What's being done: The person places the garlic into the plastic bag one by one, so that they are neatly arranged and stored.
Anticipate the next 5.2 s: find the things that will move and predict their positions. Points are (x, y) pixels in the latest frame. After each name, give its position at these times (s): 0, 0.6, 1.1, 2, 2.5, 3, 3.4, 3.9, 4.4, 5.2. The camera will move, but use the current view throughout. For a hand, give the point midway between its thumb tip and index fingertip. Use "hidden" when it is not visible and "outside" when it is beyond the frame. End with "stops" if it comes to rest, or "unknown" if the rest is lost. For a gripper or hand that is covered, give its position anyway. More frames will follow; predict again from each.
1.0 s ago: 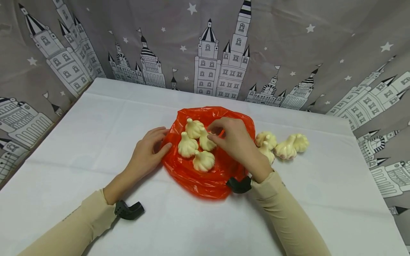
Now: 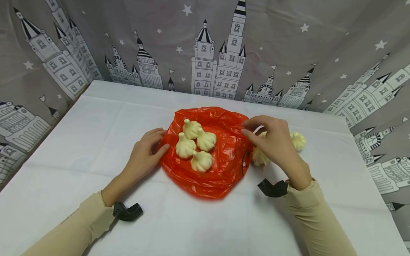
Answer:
white garlic bulb: (298, 141) (298, 141) (298, 141) (300, 141) (309, 137) (305, 130) (297, 126) (274, 122) (237, 120) (215, 123)
right hand: (235, 129) (286, 127) (292, 131) (293, 132) (307, 126) (303, 119) (295, 116) (270, 111) (231, 109) (206, 113)

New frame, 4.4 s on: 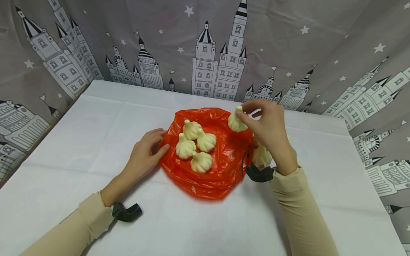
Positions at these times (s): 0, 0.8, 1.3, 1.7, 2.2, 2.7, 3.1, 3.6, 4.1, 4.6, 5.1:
white garlic bulb: (238, 121) (216, 123) (214, 126) stops
right hand: (232, 110) (207, 114) (204, 118) (201, 121) (202, 118) (204, 119) (215, 121) (241, 123) (269, 124) (286, 128) (277, 137)

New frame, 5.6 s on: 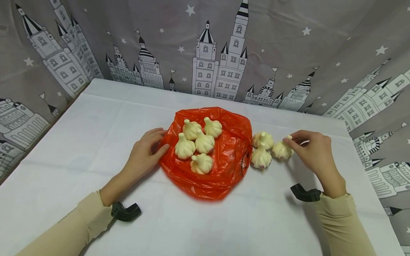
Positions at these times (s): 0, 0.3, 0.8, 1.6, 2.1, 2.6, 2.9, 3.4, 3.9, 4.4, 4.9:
white garlic bulb: (283, 149) (289, 143) (292, 132) (264, 139) (243, 151) (227, 165) (223, 170) (223, 167) stops
right hand: (278, 138) (286, 134) (293, 123) (264, 129) (239, 143) (218, 159) (212, 163) (213, 158) (216, 157) (212, 162) (212, 157)

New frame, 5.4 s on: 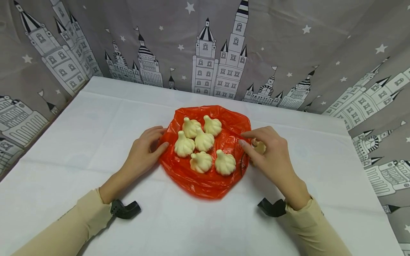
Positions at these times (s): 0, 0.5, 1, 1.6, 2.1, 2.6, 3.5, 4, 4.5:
white garlic bulb: (264, 156) (264, 156) (259, 154) (272, 145) (262, 142) (236, 136) (223, 144) stops
right hand: (233, 140) (255, 135) (253, 146) (267, 137) (258, 132) (231, 127) (212, 140) (213, 136) (223, 130)

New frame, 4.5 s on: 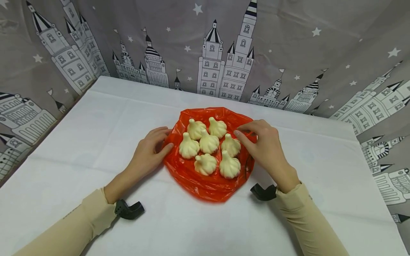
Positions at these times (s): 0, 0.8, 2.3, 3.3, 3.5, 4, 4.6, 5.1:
white garlic bulb: (268, 141) (268, 141) (266, 146) (271, 138) (272, 134) (256, 125) (239, 127) (237, 130)
right hand: (228, 132) (261, 127) (259, 136) (264, 128) (264, 124) (247, 116) (229, 119) (225, 124)

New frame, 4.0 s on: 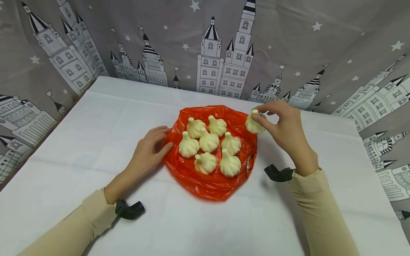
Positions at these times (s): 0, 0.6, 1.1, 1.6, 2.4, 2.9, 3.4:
white garlic bulb: (256, 123) (239, 125) (237, 128) stops
right hand: (246, 114) (229, 117) (224, 123) (221, 124) (237, 121) (270, 137) (304, 155)

